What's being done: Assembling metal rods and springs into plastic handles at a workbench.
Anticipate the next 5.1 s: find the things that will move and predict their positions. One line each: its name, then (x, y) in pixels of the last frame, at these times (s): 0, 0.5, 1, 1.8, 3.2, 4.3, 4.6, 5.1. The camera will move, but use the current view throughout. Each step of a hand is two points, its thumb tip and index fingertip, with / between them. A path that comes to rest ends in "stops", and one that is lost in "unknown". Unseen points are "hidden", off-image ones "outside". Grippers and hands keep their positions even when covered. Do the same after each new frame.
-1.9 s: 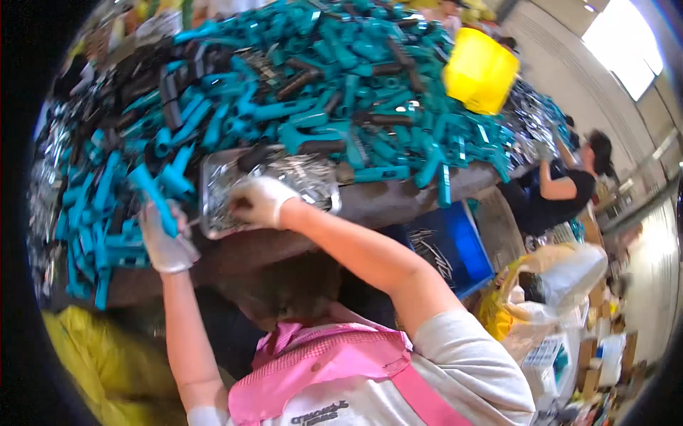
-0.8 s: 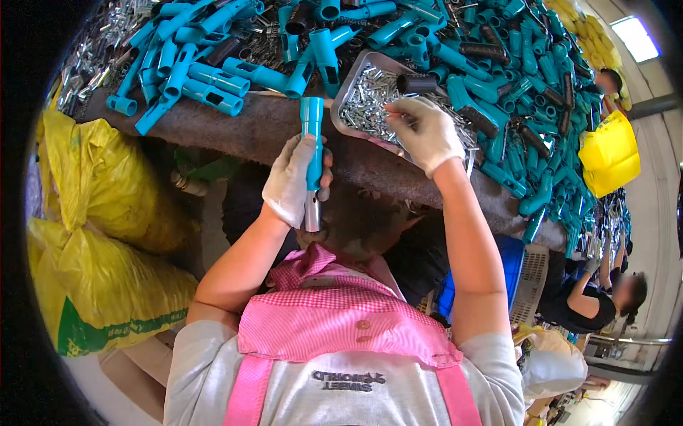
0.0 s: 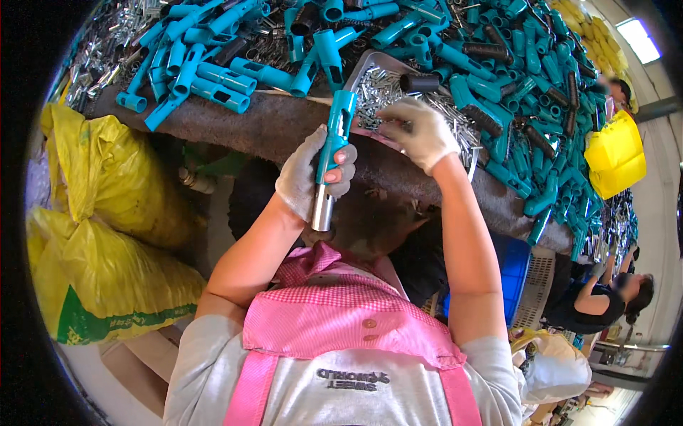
teal barrel housing with metal tube: (334, 149) (327, 153) (325, 159) (342, 185) (319, 155) (357, 170) (354, 193) (364, 204)
black grip sleeve: (419, 82) (419, 82) (419, 82) (419, 82) (425, 127) (415, 194) (435, 199) (398, 196)
left hand: (326, 126)/(345, 130) (321, 133)/(345, 130) (316, 142)/(342, 134) (337, 162)/(371, 166) (312, 139)/(330, 143) (353, 176)/(351, 167) (350, 212)/(349, 184) (373, 218)/(388, 169)
right hand: (387, 124)/(385, 117) (375, 124)/(370, 114) (386, 118)/(391, 107) (358, 176)/(350, 174) (424, 152)/(423, 118) (407, 213)/(415, 170) (422, 214)/(441, 184) (396, 201)/(396, 176)

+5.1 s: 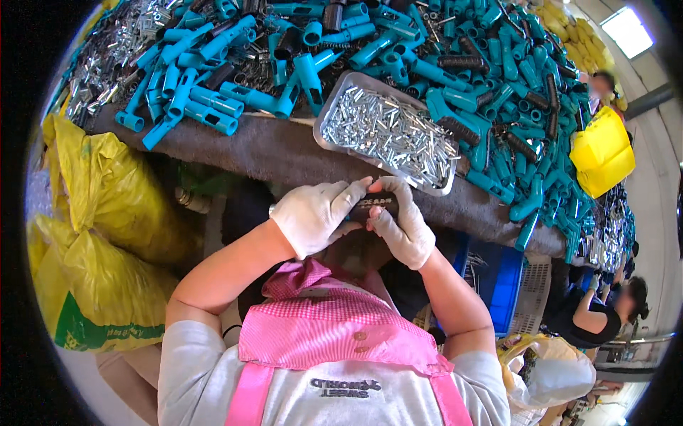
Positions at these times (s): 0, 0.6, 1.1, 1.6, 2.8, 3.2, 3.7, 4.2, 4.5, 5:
teal barrel housing with metal tube: (344, 216) (307, 191) (303, 169) (297, 162) (306, 122) (339, 216) (342, 229) (318, 261) (317, 292) (312, 268)
black grip sleeve: (374, 207) (321, 170) (312, 146) (305, 136) (322, 101) (363, 207) (363, 217) (340, 256) (338, 292) (346, 270)
coil spring: hidden hidden hidden hidden (430, 101) (396, 204) (395, 200) (374, 249) hidden hidden
teal pistol-grip handle: (448, 114) (448, 114) (448, 114) (448, 114) (448, 114) (448, 114) (442, 111) (425, 242) (388, 286) (401, 282)
left hand: (353, 229)/(364, 182) (332, 193)/(316, 167) (326, 167)/(308, 149) (319, 158)/(303, 140) (335, 131)/(320, 94) (365, 230)/(364, 194) (366, 235)/(362, 211) (335, 272)/(338, 246) (329, 315)/(343, 301) (326, 279)/(334, 258)
right hand: (373, 212)/(373, 189) (396, 83)/(389, 78) (349, 54)/(342, 43) (368, 36)/(367, 31) (435, 104)/(428, 92) (405, 213)/(400, 201) (446, 130)/(451, 96) (423, 264)/(418, 242) (394, 281)/(384, 272) (384, 278)/(378, 285)

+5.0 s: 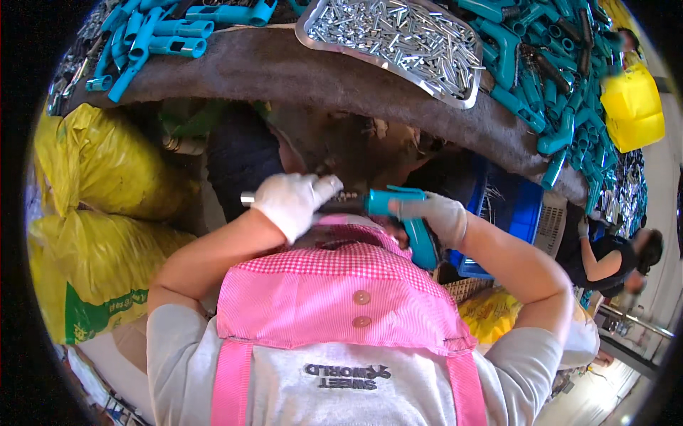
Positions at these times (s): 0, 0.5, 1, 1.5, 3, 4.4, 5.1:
teal barrel housing with metal tube: (304, 199) hidden hidden hidden (312, 88) (359, 134) (380, 146)
black grip sleeve: (344, 199) (310, 170) (323, 175) (351, 191) (305, 140) (345, 170) hidden
teal pistol-grip handle: (411, 213) (384, 140) (401, 160) (417, 190) (307, 192) (365, 205) (305, 212)
left hand: (321, 212)/(330, 186) (317, 190)/(311, 160) (335, 193)/(339, 157) (343, 204)/(350, 180) (300, 63)/(329, 56) (362, 110)/(376, 115) (391, 154)/(396, 136)
right hand: (390, 208)/(383, 216) (447, 258)/(396, 183) (507, 150)/(470, 122) (458, 151)/(449, 102) (483, 75)/(485, 67) (530, 75)/(527, 71) (518, 107)/(507, 102)

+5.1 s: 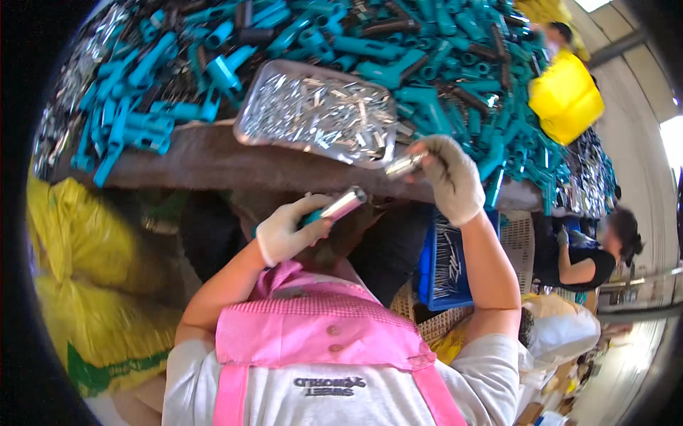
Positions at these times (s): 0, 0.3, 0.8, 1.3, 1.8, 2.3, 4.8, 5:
teal barrel housing with metal tube: (318, 217) (294, 247) (284, 242) (293, 242) (284, 257) (292, 245) (282, 246) (278, 254)
teal pistol-grip handle: (263, 280) (251, 284) (207, 249) (197, 238) (204, 254) (184, 232) (183, 239) (189, 251)
short metal nozzle: (406, 164) (349, 208) (351, 218) (348, 232) (335, 252) (347, 242) (336, 239) (339, 244)
left hand: (327, 223)/(331, 205) (309, 248)/(321, 234) (303, 249)/(302, 224) (302, 249)/(305, 227) (295, 268)/(299, 249) (292, 258)/(294, 237) (288, 256)/(289, 236) (288, 264)/(289, 245)
right hand: (424, 154)/(415, 152) (364, 210)/(352, 198) (352, 228)/(344, 206) (353, 238)/(344, 217) (346, 251)/(330, 243) (343, 241)/(336, 241) (339, 245)/(338, 243) (334, 251)/(333, 234)

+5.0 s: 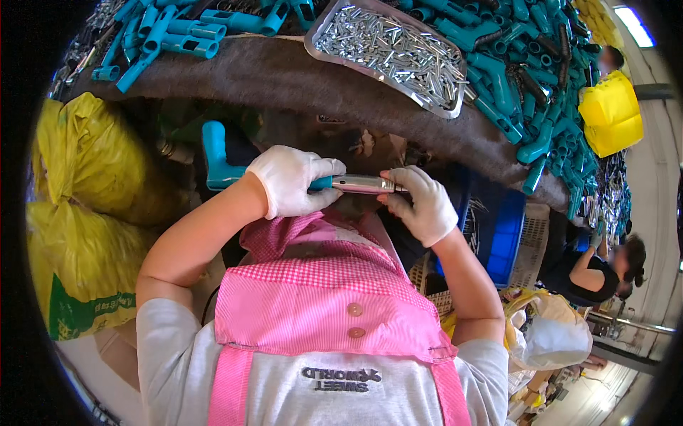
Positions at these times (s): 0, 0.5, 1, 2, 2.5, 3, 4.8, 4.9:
teal barrel housing with metal tube: (322, 183) (332, 186) (314, 158) hidden hidden hidden hidden hidden
teal pistol-grip handle: (219, 163) (215, 169) (285, 203) (353, 233) hidden hidden hidden (410, 347)
short metal nozzle: (393, 185) (385, 184) (368, 95) hidden hidden hidden hidden hidden
left hand: (332, 196)/(336, 176) (337, 195)/(338, 171) (333, 161)/(325, 147) (334, 234)/(333, 226) (334, 170)/(330, 174) (330, 174)/(318, 181) (329, 99)/(330, 72) (329, 117)/(327, 97)
right hand: (386, 192)/(388, 175) (404, 160)/(378, 160) (340, 213)/(372, 144) (345, 236)/(349, 214) (318, 209)/(329, 200) (331, 205)/(332, 206) (388, 334)/(383, 330) (400, 317)/(394, 314)

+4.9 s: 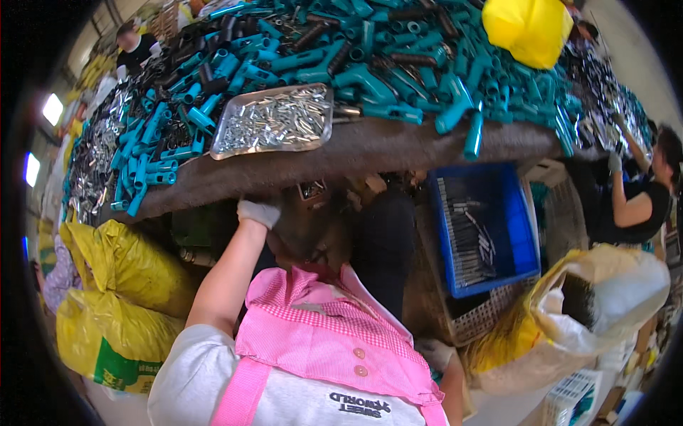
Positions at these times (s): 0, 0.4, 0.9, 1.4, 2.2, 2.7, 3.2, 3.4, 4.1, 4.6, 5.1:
steel outer tube: (347, 111) (356, 117) (363, 100) (221, 165) (244, 153) (298, 193) (343, 228) (326, 241) (335, 245) (335, 246) (314, 237)
slotted metal insert: hidden hidden hidden hidden (280, 128) (249, 164) (354, 195) (361, 202) (369, 211) (365, 208) (329, 213)
thin metal rod: hidden hidden hidden hidden hidden hidden hidden hidden hidden (487, 222) (378, 197)
left hand: (281, 191)/(275, 176) (294, 192)/(309, 195) (271, 140)/(300, 133) (204, 149)/(194, 141) (199, 148)/(204, 140) (249, 167)/(262, 161) (339, 204)/(350, 201) (344, 208)/(355, 205) (353, 218)/(363, 210) (347, 213)/(358, 210) (308, 219)/(325, 214)
right hand: (411, 345)/(408, 344) (358, 121)/(359, 114) (336, 105)/(333, 93) (303, 29)/(307, 30) (293, 121)/(286, 117) (288, 194)/(281, 216) (361, 182)/(354, 183) (403, 197)/(399, 197) (454, 262)/(464, 266) (478, 231)/(479, 227) (402, 198)/(397, 187)

